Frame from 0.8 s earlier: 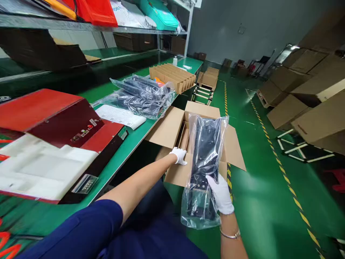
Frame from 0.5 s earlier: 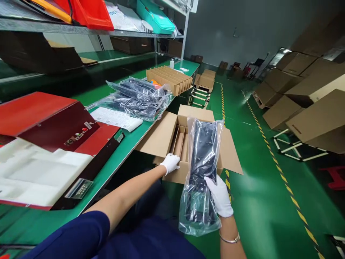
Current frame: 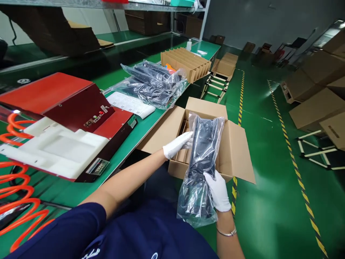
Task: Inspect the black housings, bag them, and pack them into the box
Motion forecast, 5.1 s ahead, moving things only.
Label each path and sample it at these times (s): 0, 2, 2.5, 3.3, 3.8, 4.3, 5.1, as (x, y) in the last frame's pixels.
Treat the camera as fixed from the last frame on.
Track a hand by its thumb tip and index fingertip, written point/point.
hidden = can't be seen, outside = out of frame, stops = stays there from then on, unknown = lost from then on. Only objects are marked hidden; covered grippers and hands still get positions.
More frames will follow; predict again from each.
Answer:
black housing in clear bag: (201, 167) (147, 162) (165, 152) (214, 145) (213, 145) (212, 151) hidden
left hand: (193, 134)/(195, 138) (173, 138)/(181, 152) (180, 142)/(191, 145) (184, 162)/(180, 164) (185, 163)/(180, 163) (185, 163)/(180, 163) (183, 165)/(182, 167)
right hand: (204, 172)/(203, 168) (175, 182)/(168, 175) (184, 178)/(183, 166) (216, 146)/(218, 148) (212, 153)/(216, 153) (215, 154)/(219, 154) (165, 90)/(168, 87)

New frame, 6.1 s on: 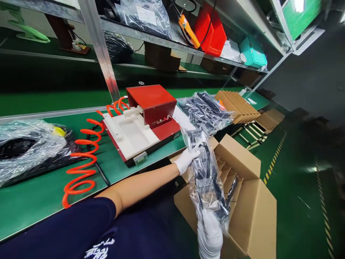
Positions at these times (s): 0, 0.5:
black housing in clear bag: (205, 176) (202, 191)
left hand: (204, 152)/(204, 145) (209, 164)/(211, 157)
right hand: (193, 215)/(195, 202) (200, 208)/(201, 199)

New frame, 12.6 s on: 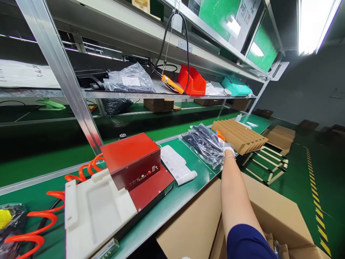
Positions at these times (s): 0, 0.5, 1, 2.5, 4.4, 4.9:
black housing in clear bag: hidden (212, 146) (209, 258) outside outside outside

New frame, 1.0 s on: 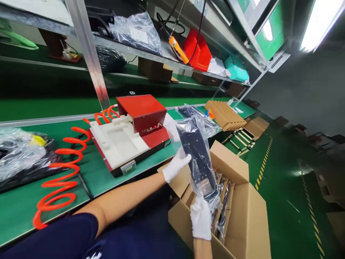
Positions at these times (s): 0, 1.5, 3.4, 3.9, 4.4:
black housing in clear bag: (197, 160) (182, 187) (185, 172) (210, 188) (207, 187)
left hand: (193, 155)/(191, 144) (186, 181)/(188, 167) unknown
right hand: (200, 192)/(190, 191) (185, 214)/(186, 203) (184, 222)/(194, 210) (210, 188)/(210, 190) (202, 189)/(206, 188)

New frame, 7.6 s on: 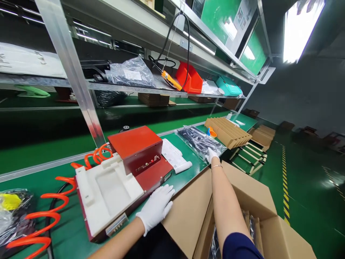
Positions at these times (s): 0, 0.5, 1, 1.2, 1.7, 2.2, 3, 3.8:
black housing in clear bag: (199, 143) (205, 146) outside outside outside outside (205, 246) outside
left hand: (170, 202)/(175, 191) (171, 201)/(175, 191) (190, 210)/(192, 192) (183, 210)/(184, 205) (187, 234)/(192, 210) outside/(196, 222) (183, 210)/(199, 209) (177, 253)/(214, 252)
right hand: (208, 146)/(208, 149) (217, 157)/(213, 159) unknown

